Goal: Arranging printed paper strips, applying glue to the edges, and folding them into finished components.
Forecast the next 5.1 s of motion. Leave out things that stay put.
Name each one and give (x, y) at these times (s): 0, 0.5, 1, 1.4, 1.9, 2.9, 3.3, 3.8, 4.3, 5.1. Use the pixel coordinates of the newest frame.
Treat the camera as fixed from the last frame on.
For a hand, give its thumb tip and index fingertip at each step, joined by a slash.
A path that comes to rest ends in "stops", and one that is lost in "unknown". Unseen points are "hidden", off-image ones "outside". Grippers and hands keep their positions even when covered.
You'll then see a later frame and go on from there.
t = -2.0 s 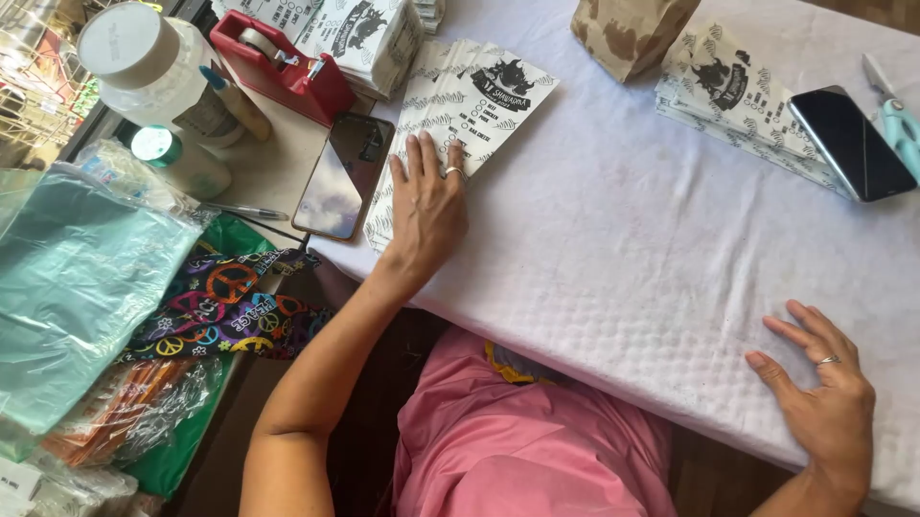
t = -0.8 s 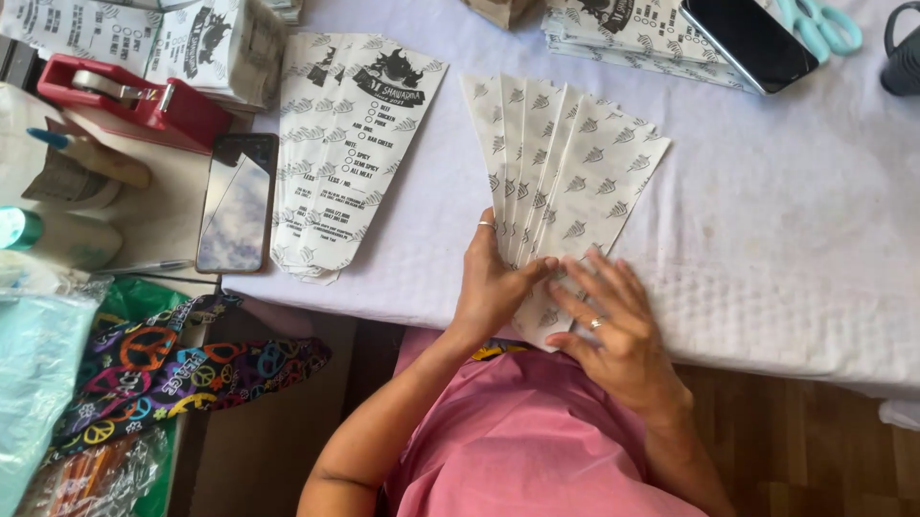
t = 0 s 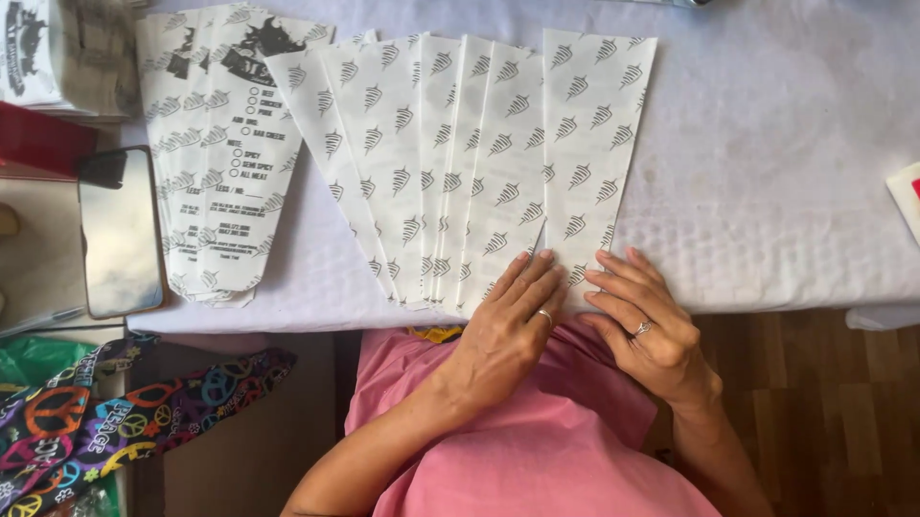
printed white paper strip: (589, 165) (591, 166) (590, 168) (665, 170) (777, 150) (777, 150) (797, 148) (860, 159) (865, 145) (850, 159)
printed white paper strip: (507, 172) (507, 172) (507, 172) (515, 182) (635, 171) (624, 170) (657, 160) (735, 160) (723, 155) (745, 157)
left hand: (564, 308)/(566, 291) (581, 297)/(577, 292) (575, 295)/(580, 288) (505, 300)/(546, 257) (626, 284)/(631, 268) (622, 293)/(632, 287) (650, 291)/(678, 260) (726, 284)/(749, 265) (665, 280)/(692, 264) (742, 295)/(757, 274)
right hand: (576, 312)/(581, 296) (595, 298)/(601, 298) (619, 289)/(597, 286) (661, 289)/(656, 263) (647, 299)/(658, 287) (654, 293)/(663, 292) (752, 277)/(758, 260) (827, 277)/(821, 266) (780, 273)/(779, 269) (830, 279)/(831, 268)

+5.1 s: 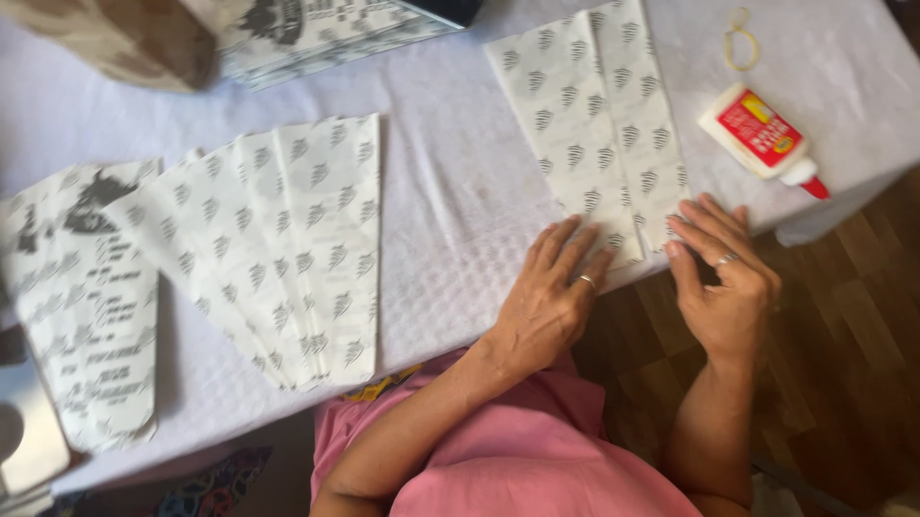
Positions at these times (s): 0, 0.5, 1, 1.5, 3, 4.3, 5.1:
printed white paper strip: (335, 244) (349, 235) (434, 206) (428, 204) (510, 165) (521, 166) (521, 166)
printed white paper strip: (279, 256) (279, 256) (279, 256) (279, 256) (279, 256) (437, 192) (441, 194)
left hand: (600, 275)/(607, 251) (368, 338)/(394, 310) (469, 341)/(458, 328) (473, 330)/(471, 328) (541, 290)/(559, 257) (501, 325)/(490, 310) (490, 306)/(488, 303)
right hand: (674, 233)/(669, 224) (640, 253)/(643, 240) (471, 348)/(472, 327) (486, 323)/(490, 322) (600, 265)/(602, 245) (502, 316)/(501, 301) (501, 301)/(512, 302)

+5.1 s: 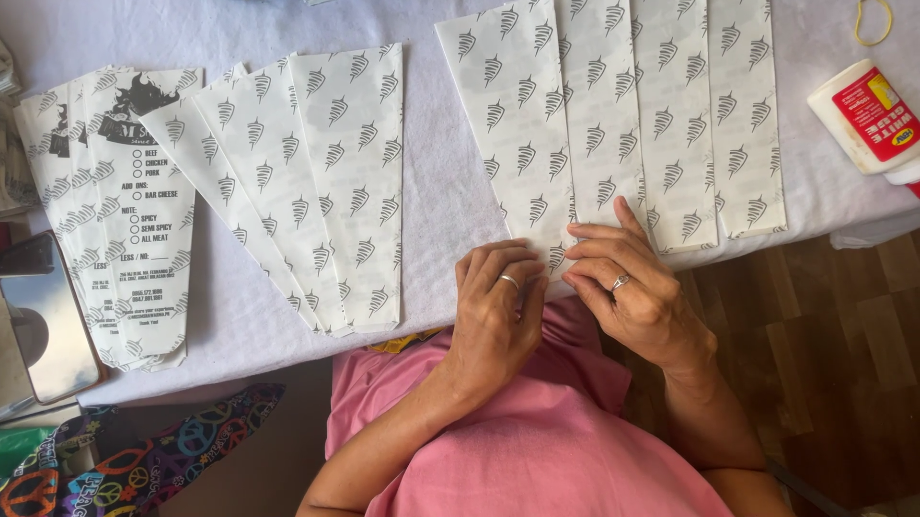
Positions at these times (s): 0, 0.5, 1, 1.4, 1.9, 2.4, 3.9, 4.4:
printed white paper strip: (356, 184) (356, 184) (356, 184) (337, 192) (440, 152) (443, 160) (453, 162) (453, 162)
printed white paper strip: (276, 194) (276, 194) (276, 194) (276, 194) (276, 194) (276, 194) (276, 194) (375, 173)
left hand: (545, 274)/(543, 270) (540, 273)/(551, 254) (538, 274)/(557, 254) (390, 283)/(413, 237) (507, 223)/(496, 185) (497, 302)/(489, 280) (376, 287)/(391, 260) (421, 264)/(432, 214)
right hand: (561, 269)/(572, 272) (576, 265)/(567, 262) (617, 257)/(611, 242) (551, 275)/(545, 260) (550, 275)/(544, 259) (507, 293)/(505, 275) stops

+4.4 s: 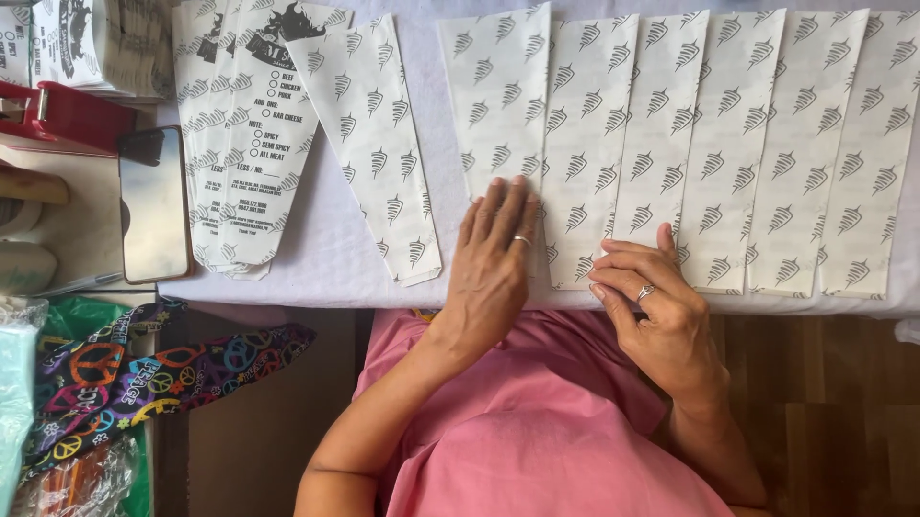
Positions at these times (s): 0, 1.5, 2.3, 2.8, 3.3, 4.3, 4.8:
printed white paper strip: (371, 148) (371, 148) (360, 142) (416, 157) (404, 160) (403, 171) (403, 171)
printed white paper strip: hidden hidden hidden hidden hidden (250, 134) (221, 105)
left hand: (509, 243)/(535, 197) (511, 286)/(507, 281) (413, 246)/(412, 222) (467, 265)/(463, 239) (452, 293)/(451, 280) (349, 233)/(343, 219) (230, 192)/(231, 181)
right hand: (593, 285)/(591, 276) (525, 283)/(533, 282) (530, 280)/(519, 268) (533, 283)/(512, 265) (462, 292)/(465, 282) (466, 277)/(470, 275) (467, 277)/(466, 268)

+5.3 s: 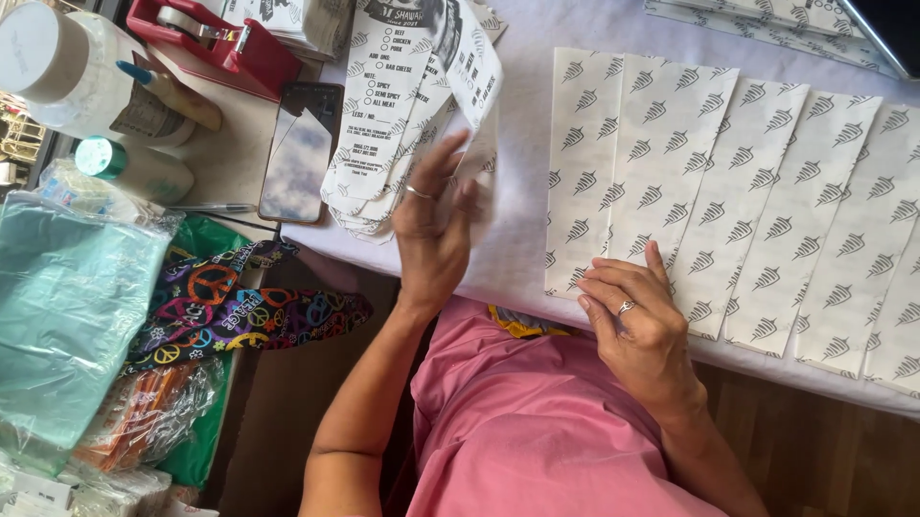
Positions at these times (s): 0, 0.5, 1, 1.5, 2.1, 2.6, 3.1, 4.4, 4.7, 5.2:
printed white paper strip: (471, 115) (482, 151) (524, 162) (551, 161) (542, 160) stops
printed white paper strip: (385, 93) (385, 93) (385, 93) (385, 93) (385, 93) (385, 93) (385, 93) (468, 135) (561, 81) (496, 142)
left hand: (470, 177)/(464, 132) (489, 222)/(486, 188) (521, 238)/(513, 163) (535, 243)/(524, 192) (509, 294)/(514, 277) (506, 284)/(507, 276) (495, 266)/(509, 260) (450, 207)/(447, 166) (523, 113)/(535, 50) (469, 222)/(457, 195)
right hand: (579, 293)/(580, 283) (579, 293)/(579, 286) (578, 292)/(579, 284) (577, 295)/(572, 280) (524, 295)/(529, 282) (519, 283)/(527, 284) (521, 280)/(528, 280) (523, 280)/(529, 280) (527, 279)/(529, 283) (520, 283)/(520, 277)

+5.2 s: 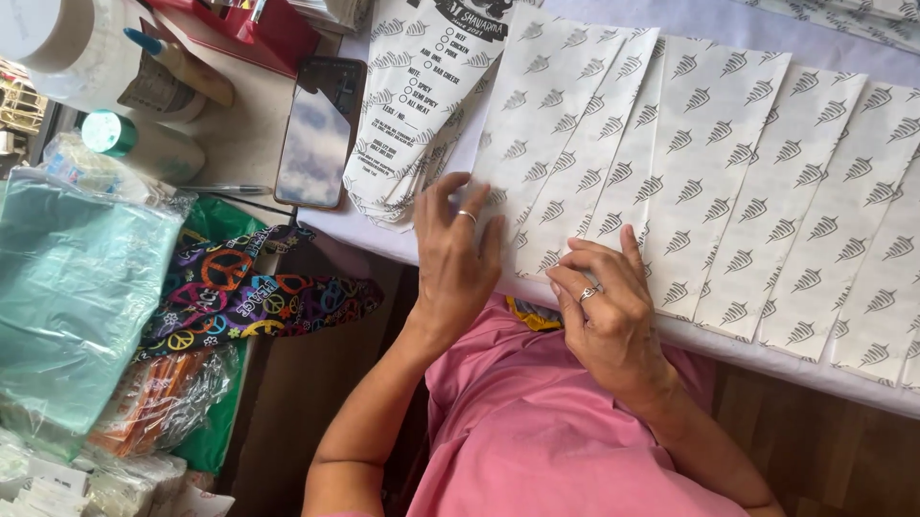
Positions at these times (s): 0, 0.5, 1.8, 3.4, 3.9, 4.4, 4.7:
printed white paper strip: (529, 129) (516, 137) (511, 129) (504, 137) stops
left hand: (498, 213)/(487, 185) (509, 218)/(483, 198) (482, 258)/(475, 241) (468, 249)/(473, 248) (506, 263)/(520, 262) (839, 274)/(890, 252) (902, 303)/outside
right hand: (550, 280)/(550, 273) (551, 281)/(547, 273) (489, 260)/(499, 257) unknown

